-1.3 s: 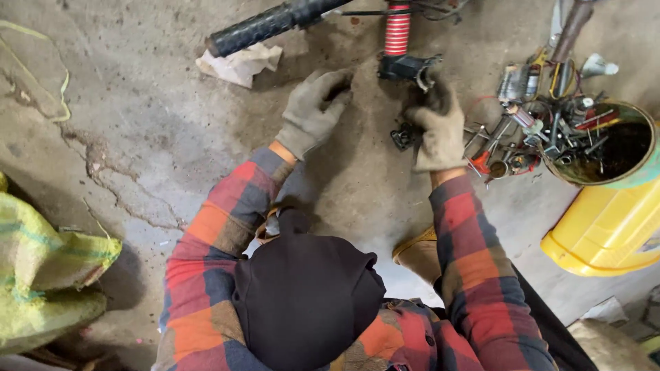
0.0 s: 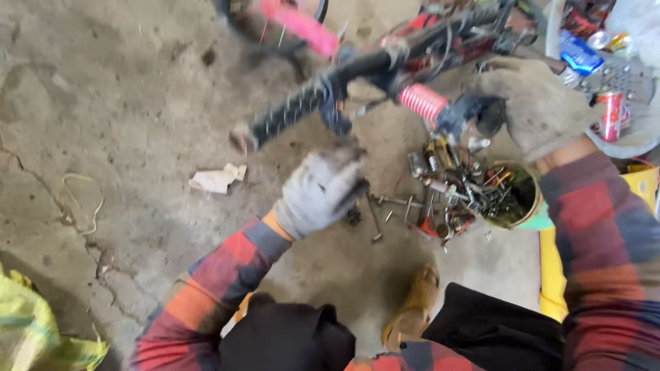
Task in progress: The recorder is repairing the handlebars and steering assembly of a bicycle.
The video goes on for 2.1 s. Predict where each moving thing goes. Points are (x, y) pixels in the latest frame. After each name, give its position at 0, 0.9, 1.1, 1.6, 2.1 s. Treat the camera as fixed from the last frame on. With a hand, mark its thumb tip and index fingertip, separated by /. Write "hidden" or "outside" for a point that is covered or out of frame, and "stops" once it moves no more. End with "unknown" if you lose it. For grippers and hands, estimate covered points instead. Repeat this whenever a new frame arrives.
small red bicycle with black handlebar: (407, 67) outside (591, 45) (513, 52) (607, 116)
left hand: (360, 184)/(361, 153) (540, 35)/(536, 16) (543, 84)/(541, 48) (553, 37)/outside (542, 139)/(571, 109)
right hand: (495, 97)/(473, 87) outside/(636, 5) outside outside outside

